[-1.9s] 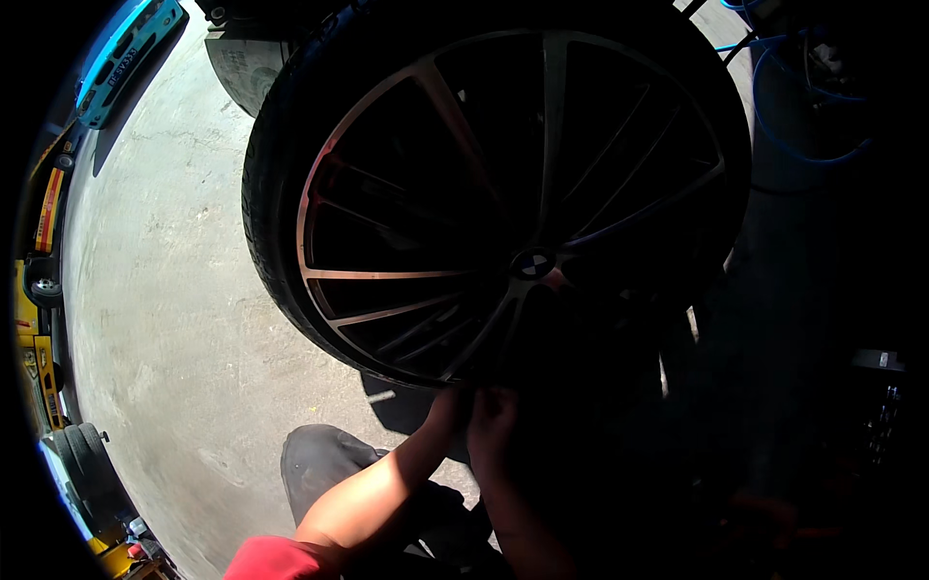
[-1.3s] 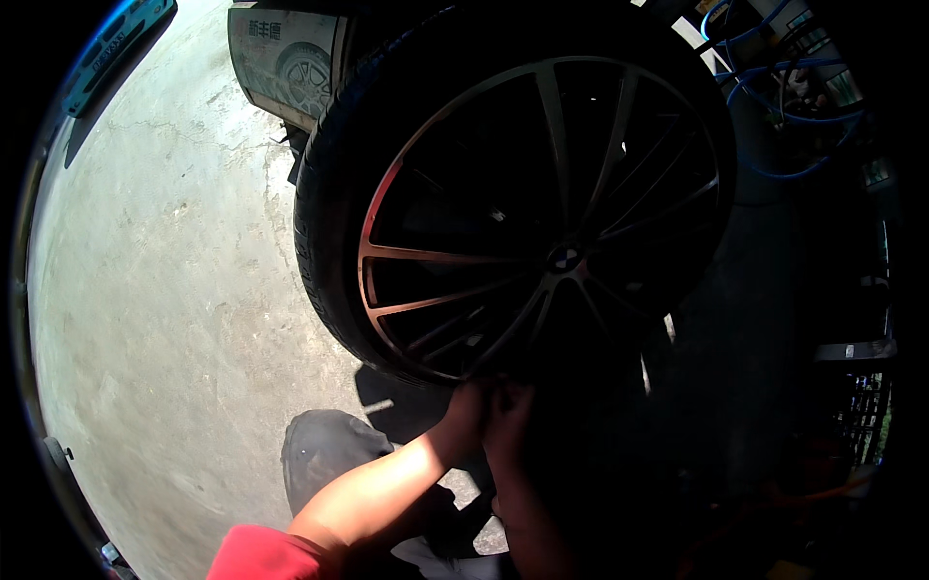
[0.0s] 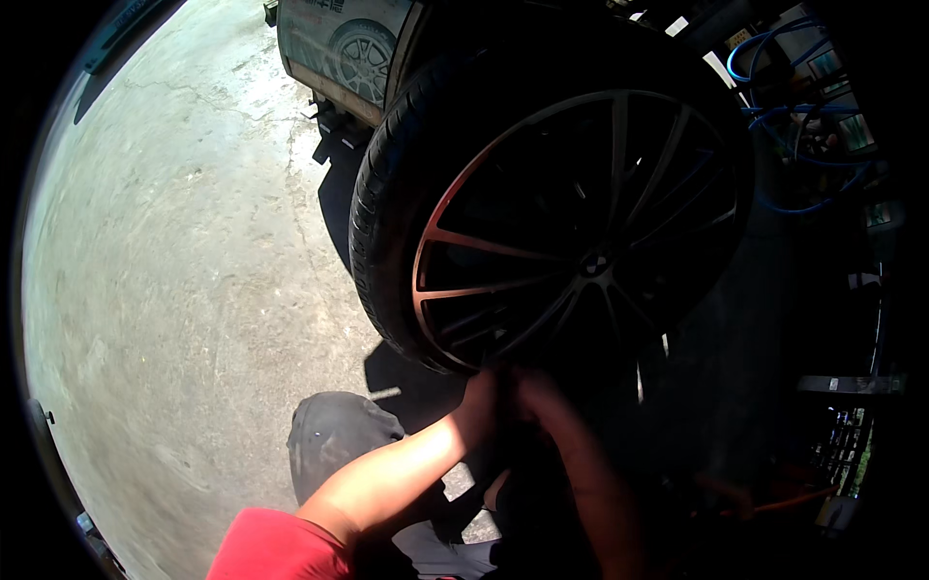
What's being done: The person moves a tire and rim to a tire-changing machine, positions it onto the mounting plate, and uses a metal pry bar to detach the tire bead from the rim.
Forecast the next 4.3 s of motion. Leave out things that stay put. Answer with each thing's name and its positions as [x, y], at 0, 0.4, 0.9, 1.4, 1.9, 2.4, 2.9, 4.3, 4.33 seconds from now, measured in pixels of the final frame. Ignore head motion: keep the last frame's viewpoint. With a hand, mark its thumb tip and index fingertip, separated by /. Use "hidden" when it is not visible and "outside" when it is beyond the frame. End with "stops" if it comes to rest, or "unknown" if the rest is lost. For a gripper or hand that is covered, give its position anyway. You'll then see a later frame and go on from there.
small metal valve core tool: hidden hidden hidden hidden hidden hidden [514, 369] [524, 436] [527, 443]
left hand: [501, 362]/[514, 369] [514, 360]/[525, 369] [510, 357]/[522, 363] [513, 362]/[524, 368] [514, 362]/[525, 366] [507, 360]/[522, 365] [498, 357]/[508, 365] [507, 421]/[513, 430] [505, 426]/[514, 434]
right hand: [511, 374]/[506, 386] [513, 375]/[505, 385] [514, 371]/[517, 374] [509, 376]/[515, 369] [516, 371]/[523, 364] [520, 373]/[524, 367] [518, 373]/[522, 364] [529, 431]/[529, 419] [528, 439]/[528, 428]

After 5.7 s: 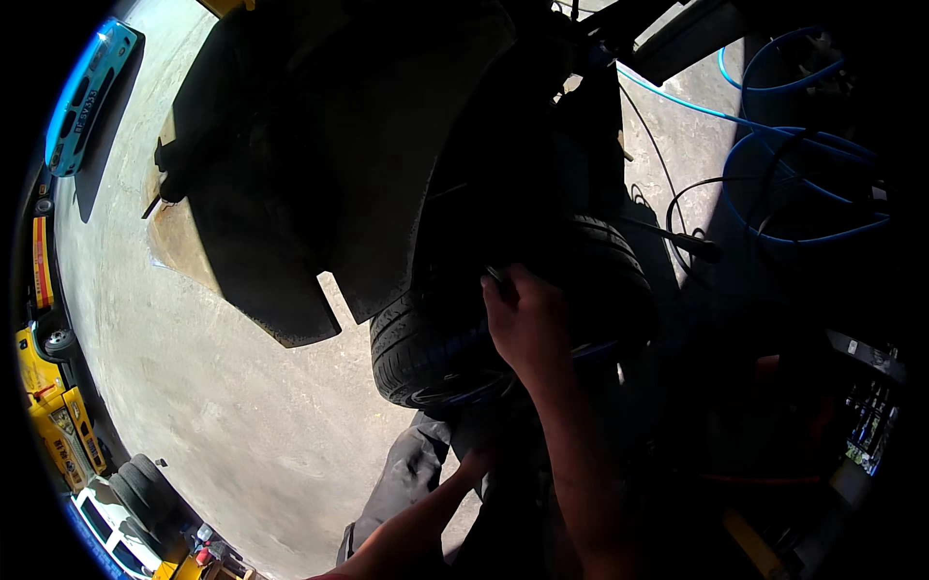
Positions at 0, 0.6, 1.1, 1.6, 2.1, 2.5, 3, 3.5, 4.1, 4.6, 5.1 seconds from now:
left hand: [499, 448]/[505, 450] [539, 487]/[540, 489] [495, 478]/[505, 474] [511, 477]/[512, 475] [493, 478]/[492, 476] [484, 450]/[487, 450] [485, 454]/[488, 455] [502, 477]/[499, 479] [496, 468]/[494, 472] stops
right hand: [488, 292]/[497, 294] [490, 259]/[495, 236] [508, 482]/[504, 477] [520, 480]/[517, 481] [524, 487]/[523, 486] [527, 495]/[530, 492] [534, 491]/[536, 487] [519, 502]/[520, 499] [515, 507]/[515, 503] stops

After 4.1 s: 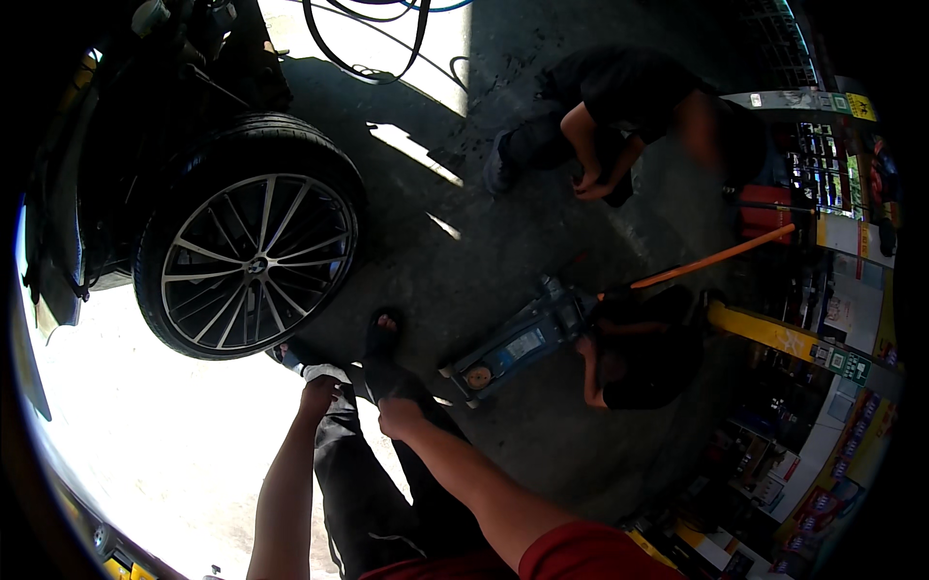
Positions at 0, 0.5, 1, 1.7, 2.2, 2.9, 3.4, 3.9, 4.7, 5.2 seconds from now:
right hand: [381, 415]/[385, 410] [384, 420]/[387, 414] [386, 418]/[387, 412] [369, 430]/[372, 423] [370, 418]/[374, 414] stops

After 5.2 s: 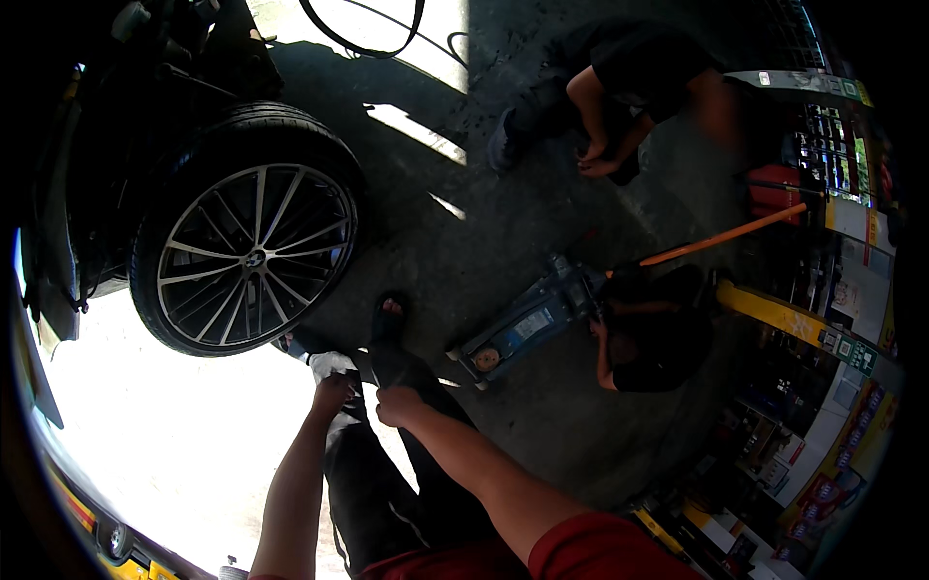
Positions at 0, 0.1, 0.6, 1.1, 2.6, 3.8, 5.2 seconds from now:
black tire on BMW alloy rim: [247, 232] [247, 232] [247, 232] [247, 232] [247, 232] [246, 233] [289, 220]
left hand: [347, 380]/[353, 385] [354, 388]/[360, 389] [380, 404]/[385, 403] [371, 403]/[374, 404] [147, 356]/[143, 347] [124, 256]/[131, 244] [219, 306]/[221, 290]
right hand: [379, 408]/[383, 401] [379, 418]/[382, 410] [377, 445]/[378, 439] [380, 441]/[377, 429] [341, 402]/[346, 391] [328, 389]/[331, 391] [343, 290]/[326, 292]

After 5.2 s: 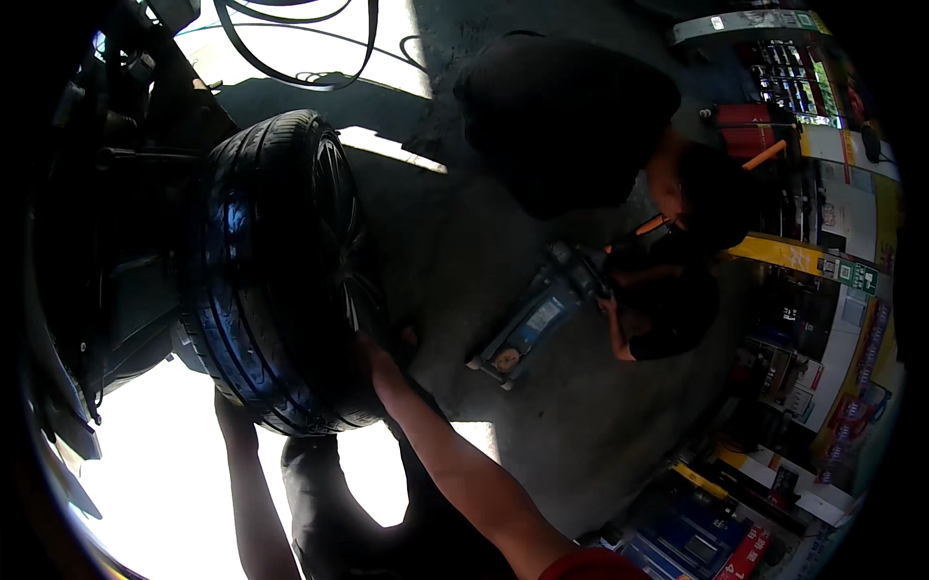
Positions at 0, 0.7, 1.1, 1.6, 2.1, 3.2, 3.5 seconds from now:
black tire on BMW alloy rim: [283, 275] [353, 286] [318, 340] [287, 323] [277, 318] [279, 321] [264, 338]
left hand: [234, 383]/[231, 365] [238, 329]/[259, 332] [223, 397]/[240, 399] [223, 402]/[238, 396] [187, 290]/[198, 284] [223, 410]/[239, 395] [198, 413]/[213, 398]
right hand: [359, 337]/[341, 342] [381, 364]/[359, 355] [340, 416]/[320, 401] [330, 341]/[320, 345] [290, 320]/[297, 332] [325, 342]/[304, 348] [308, 343]/[295, 348]

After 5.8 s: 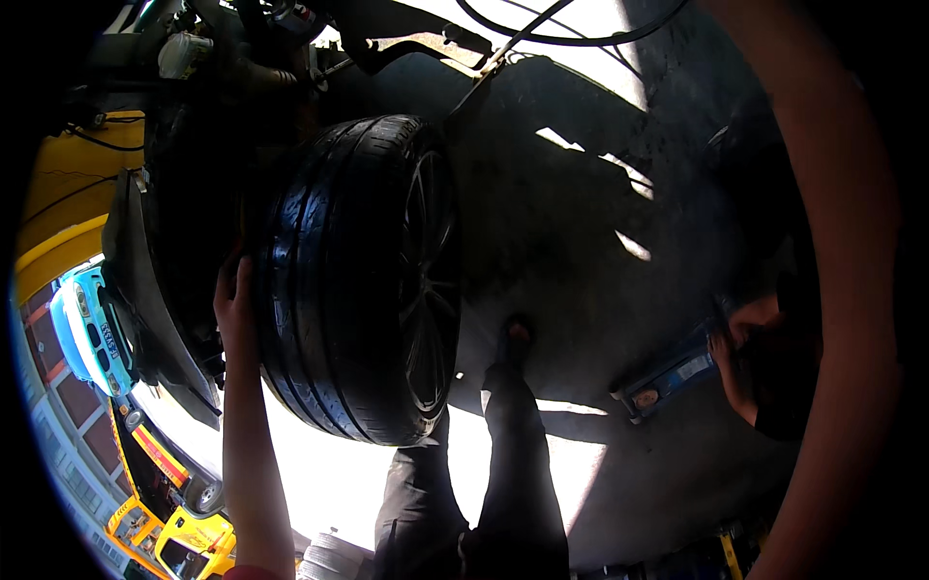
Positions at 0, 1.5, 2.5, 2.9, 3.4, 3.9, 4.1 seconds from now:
black tire on BMW alloy rim: [356, 280] [343, 278] [336, 279] [325, 286] [335, 290] [312, 301] [325, 377]
metal bead breaker lever with black grip: [520, 38] [495, 29] [495, 34] [494, 28] [489, 41] [431, 51] hidden
left hand: [241, 267]/[242, 251] [276, 315]/[268, 276] [281, 316]/[270, 275] [276, 302]/[264, 262] [306, 253]/[302, 216] [316, 252]/[309, 217] [325, 252]/[317, 217]
right hand: outside outside outside outside outside [481, 2]/outside unknown

